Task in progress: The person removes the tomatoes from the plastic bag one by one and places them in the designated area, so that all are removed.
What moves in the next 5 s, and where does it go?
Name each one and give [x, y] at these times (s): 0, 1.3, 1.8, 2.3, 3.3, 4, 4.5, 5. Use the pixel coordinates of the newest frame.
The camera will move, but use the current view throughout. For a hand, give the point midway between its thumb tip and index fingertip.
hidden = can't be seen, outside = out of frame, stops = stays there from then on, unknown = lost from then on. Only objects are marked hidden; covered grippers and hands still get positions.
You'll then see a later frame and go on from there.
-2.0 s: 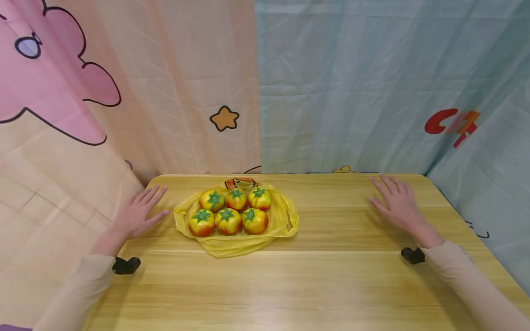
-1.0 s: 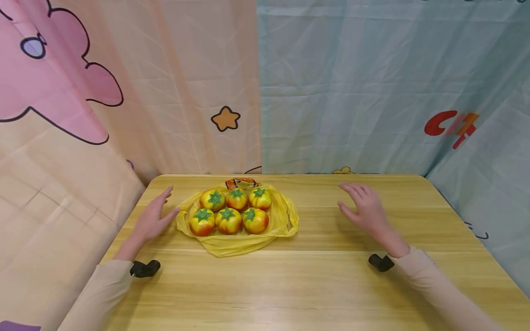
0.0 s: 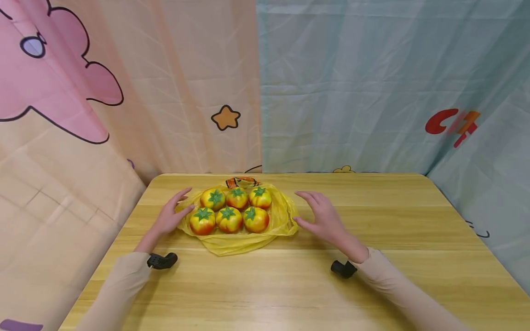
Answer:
right hand: [293, 207] [260, 211] [256, 216] [255, 218] [253, 221] [253, 221] [254, 221] [257, 218]

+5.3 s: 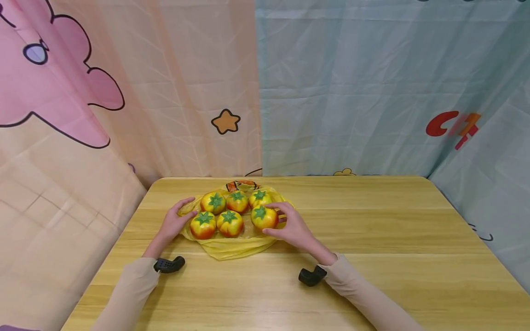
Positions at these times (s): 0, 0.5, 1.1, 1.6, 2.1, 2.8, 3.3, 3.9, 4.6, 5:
yellow-red tomato: [264, 218] [274, 211] [289, 199] [300, 193] [305, 191] [308, 194] stops
right hand: [262, 220] [272, 213] [289, 201] [300, 194] [306, 192] [308, 194] [311, 195] [314, 195] [317, 193] [316, 189]

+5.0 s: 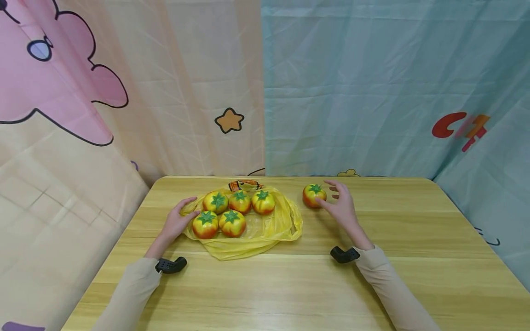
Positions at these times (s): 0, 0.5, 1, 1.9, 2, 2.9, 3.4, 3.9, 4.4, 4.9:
right hand: [319, 190] [308, 192] [287, 199] [261, 197] [259, 197] [257, 196] [260, 198] stops

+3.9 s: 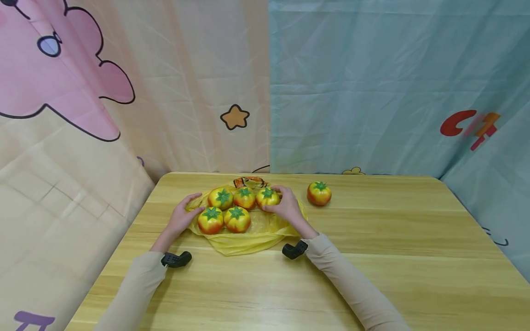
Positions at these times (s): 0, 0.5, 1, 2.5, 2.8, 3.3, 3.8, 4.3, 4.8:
yellow-red tomato: [267, 198] [268, 198] [268, 199] [280, 193] [285, 192] [299, 188] [317, 184] [333, 184] [345, 187]
right hand: [265, 198] [265, 198] [266, 198] [277, 193] [283, 192] [297, 188] [316, 183] [333, 183] [345, 187]

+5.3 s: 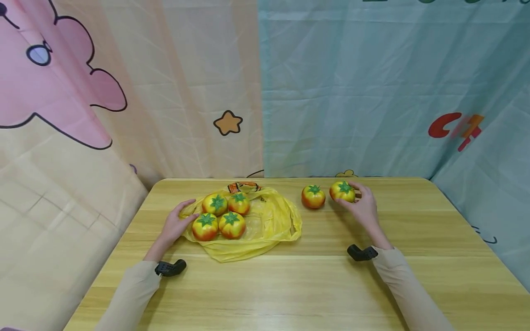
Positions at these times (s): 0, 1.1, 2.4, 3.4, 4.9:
right hand: [343, 192] [335, 194] [324, 188] [285, 193] [236, 215]

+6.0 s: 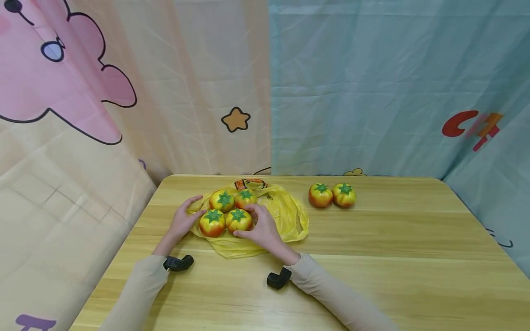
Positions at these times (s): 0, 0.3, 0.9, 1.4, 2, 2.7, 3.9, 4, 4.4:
yellow-red tomato: [238, 221] [239, 221] [239, 222] [239, 222] [245, 218] [262, 214] [310, 211] [316, 210] [335, 206]
right hand: [236, 222] [237, 223] [236, 223] [237, 223] [243, 220] [260, 216] [309, 213] [314, 213] [336, 209]

